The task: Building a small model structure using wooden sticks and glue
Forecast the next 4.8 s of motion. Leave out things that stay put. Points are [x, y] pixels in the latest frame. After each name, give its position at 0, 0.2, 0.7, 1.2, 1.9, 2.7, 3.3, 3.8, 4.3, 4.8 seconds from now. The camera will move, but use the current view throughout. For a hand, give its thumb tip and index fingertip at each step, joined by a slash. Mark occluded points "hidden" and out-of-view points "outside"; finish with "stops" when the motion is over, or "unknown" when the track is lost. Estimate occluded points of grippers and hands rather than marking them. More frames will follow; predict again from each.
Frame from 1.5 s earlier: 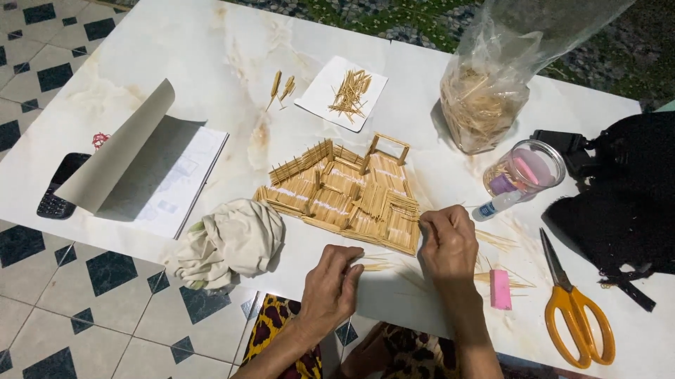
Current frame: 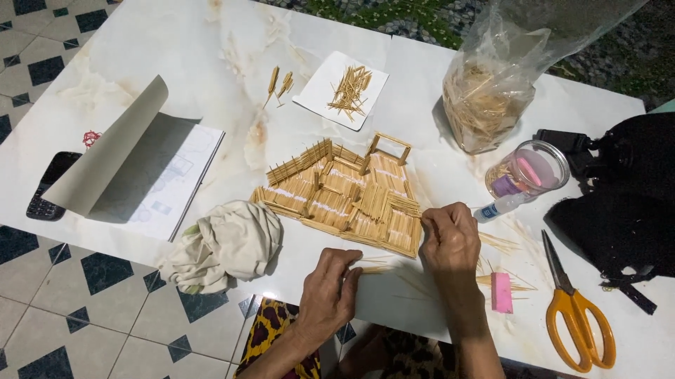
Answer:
thin wooden stick: [420, 218] [420, 217] [420, 219] hidden hidden [412, 206] [407, 206] [407, 205] [424, 213] [437, 232]
left hand: [357, 270]/[360, 256] [357, 269]/[360, 258] [356, 271]/[359, 256] [382, 281]/[386, 257] [397, 280]/[394, 253] [369, 284]/[370, 264] [368, 281]/[370, 262] [368, 281]/[370, 262] [369, 281]/[370, 262] [367, 286]/[371, 268]
right hand: [429, 221]/[425, 215] [430, 220]/[424, 215] [430, 222]/[427, 218] [410, 290]/[414, 285] [450, 270]/[454, 267] [422, 210]/[419, 207] [416, 208]/[413, 206] [414, 209]/[412, 204] [436, 218]/[431, 213] [455, 243]/[452, 238]

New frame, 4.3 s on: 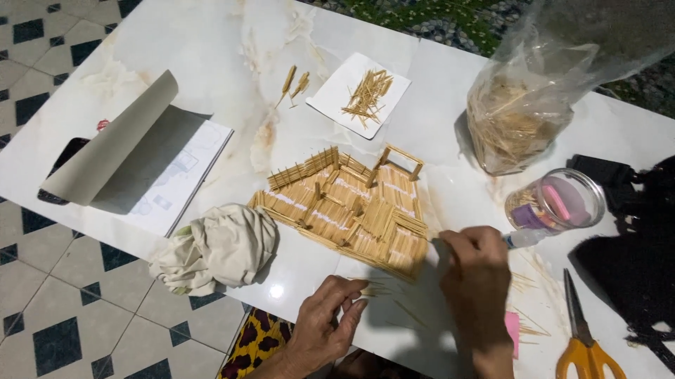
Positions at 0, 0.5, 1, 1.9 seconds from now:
thin wooden stick: [433, 238] [446, 260] [421, 253] [408, 238]
right hand: [446, 245]/[442, 238] [465, 275]/[462, 269] [433, 258]/[427, 254] [420, 244]/[417, 240]

